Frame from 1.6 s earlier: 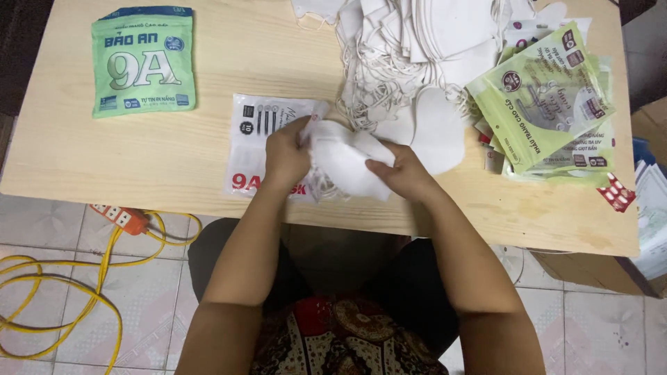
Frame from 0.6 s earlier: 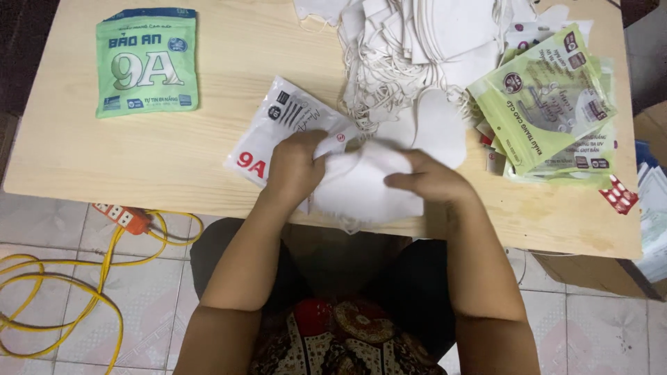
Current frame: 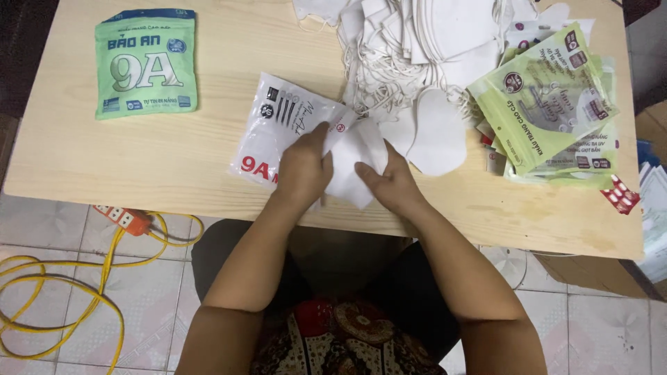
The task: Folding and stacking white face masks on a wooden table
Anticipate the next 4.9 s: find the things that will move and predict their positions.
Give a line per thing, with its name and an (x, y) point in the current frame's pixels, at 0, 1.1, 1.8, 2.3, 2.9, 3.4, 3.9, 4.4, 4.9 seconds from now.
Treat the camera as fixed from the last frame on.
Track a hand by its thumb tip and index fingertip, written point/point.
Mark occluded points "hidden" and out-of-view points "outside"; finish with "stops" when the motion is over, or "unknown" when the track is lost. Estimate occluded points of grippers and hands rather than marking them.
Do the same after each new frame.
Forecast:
white 9A MASK plastic pouch: (292, 135) (315, 145) (340, 161) (335, 150) (275, 94) (242, 64) (233, 54) (237, 63) (237, 63)
bundle of white face masks: (352, 165) (331, 150) hidden hidden hidden hidden hidden hidden hidden
left hand: (321, 151)/(325, 124) (378, 179)/(379, 157) (305, 122)/(309, 124) (281, 111)/(285, 110) (167, 70)/(157, 60) (203, 80)/(180, 56) (203, 69)/(174, 43) (361, 139)/(352, 120) (346, 118)/(345, 109)
right hand: (357, 167)/(361, 141) (357, 177)/(355, 170) (390, 149)/(402, 111) (357, 158)/(362, 147) (287, 85)/(317, 75) (238, 101)/(244, 72) (261, 102)/(256, 53) (450, 84)/(449, 70) (431, 182)/(432, 144)

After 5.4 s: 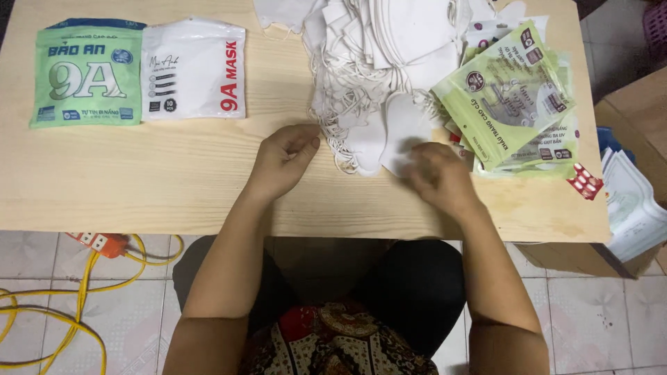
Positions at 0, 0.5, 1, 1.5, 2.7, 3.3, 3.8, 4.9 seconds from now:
gathered bunch of white face masks: (406, 133) (405, 128) (364, 184) (355, 195) (313, 147) (286, 132) (306, 149) (339, 193)
small stack of white face masks: hidden hidden hidden hidden (380, 167) (347, 170) (362, 165) (362, 165)
light green pouch with clear window: (502, 96) (502, 96) (502, 96) (502, 96) (519, 102) (529, 133) stops
left hand: (321, 139)/(321, 128) (313, 143)/(316, 126) (309, 162)/(320, 167) (342, 178)/(349, 180) (293, 140)/(293, 141) (239, 120)/(250, 117) (272, 131)/(278, 127) (318, 178)/(333, 172)
right hand: (407, 173)/(409, 155) (410, 165)/(410, 160) (400, 138)/(395, 140) (366, 156)/(369, 142) (435, 138)/(464, 84) (379, 168)/(378, 134) (405, 178)/(420, 133) (350, 194)/(353, 181)

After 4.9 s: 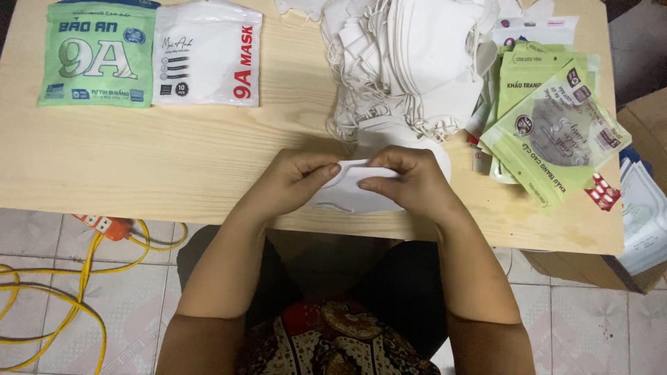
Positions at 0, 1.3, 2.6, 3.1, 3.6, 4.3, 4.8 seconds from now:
gathered bunch of white face masks: (352, 185) (321, 141) (360, 190) (319, 145) (329, 148) (356, 189) (326, 140)
left hand: (332, 169)/(347, 164) (298, 130)/(304, 118) (346, 172)/(360, 159) (294, 134)/(299, 122) (308, 140)/(314, 134) (335, 169)/(354, 160) (307, 135)/(314, 122)
right hand: (363, 187)/(367, 174) (424, 167)/(437, 156) (352, 176)/(355, 167) (422, 164)/(439, 149) (406, 183)/(405, 172) (357, 175)/(359, 167) (397, 141)/(403, 133)

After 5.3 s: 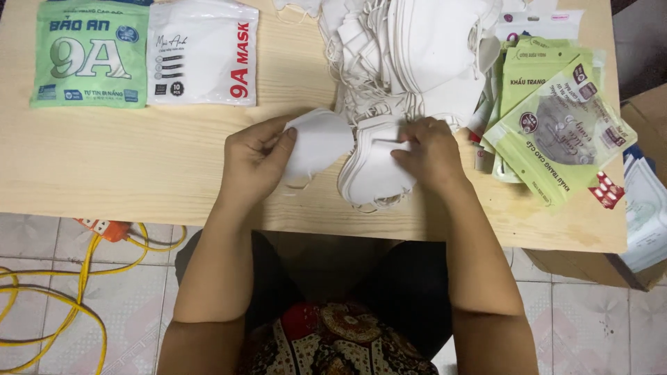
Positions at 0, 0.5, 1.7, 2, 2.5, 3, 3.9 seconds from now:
gathered bunch of white face masks: (316, 143) (347, 189) (316, 150) (314, 151) (336, 159) (339, 195) (312, 157)
left hand: (298, 132)/(305, 118) (328, 156)/(336, 146) (297, 137)/(305, 121) (295, 136)/(301, 121) (323, 152)/(335, 138) (332, 167)/(350, 154) (295, 136)/(300, 123)
right hand: (394, 156)/(401, 139) (361, 172)/(360, 161) (382, 148)/(385, 123) (381, 145)/(384, 126) (373, 187)/(371, 175) (348, 177)/(352, 166) (380, 146)/(379, 137)

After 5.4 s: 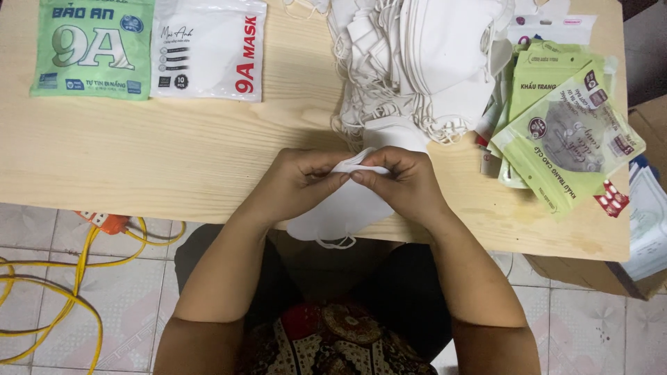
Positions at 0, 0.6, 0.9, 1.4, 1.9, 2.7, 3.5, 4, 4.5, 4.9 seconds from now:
gathered bunch of white face masks: (342, 200) (315, 140) (318, 150) (335, 166) (343, 192) (315, 142) (338, 168) (340, 197) (344, 189) (311, 146)
left hand: (344, 176)/(361, 154) (298, 128)/(302, 109) (297, 125)/(302, 108) (327, 143)/(334, 127) (338, 166)/(356, 148) (295, 127)/(299, 110) (338, 151)/(349, 134) (338, 168)/(354, 149) (344, 168)/(357, 146) (297, 127)/(301, 110)
right hand: (348, 176)/(354, 168) (388, 146)/(391, 126) (384, 144)/(385, 133) (381, 195)/(379, 182) (359, 175)/(361, 167) (378, 144)/(385, 125) (365, 192)/(366, 180) (357, 177)/(360, 169) (353, 168)/(359, 163) (387, 145)/(389, 124)

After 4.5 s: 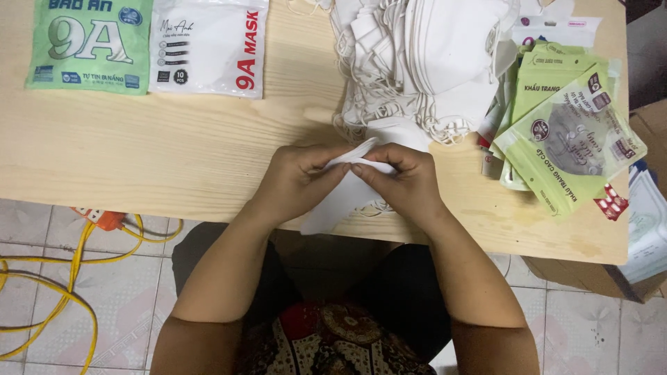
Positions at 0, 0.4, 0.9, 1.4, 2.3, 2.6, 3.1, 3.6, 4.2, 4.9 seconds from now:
gathered bunch of white face masks: (346, 187) (314, 144) (314, 148) (319, 153) (348, 181) (346, 178) (339, 108) (325, 123) (339, 115) (333, 178)
left hand: (347, 167)/(361, 145) (300, 124)/(304, 107) (304, 128)/(311, 110) (310, 135)/(318, 120) (346, 170)/(354, 143) (338, 166)/(357, 150) (345, 144)/(321, 102) (315, 152)/(293, 87) (332, 141)/(266, 81) (316, 113)/(331, 125)
right hand: (355, 167)/(361, 162) (389, 144)/(392, 123) (389, 137)/(393, 132) (403, 161)/(406, 156) (360, 157)/(367, 149) (352, 175)/(353, 152) (369, 134)/(382, 122) (345, 155)/(354, 142) (366, 148)/(382, 116) (341, 195)/(338, 157)

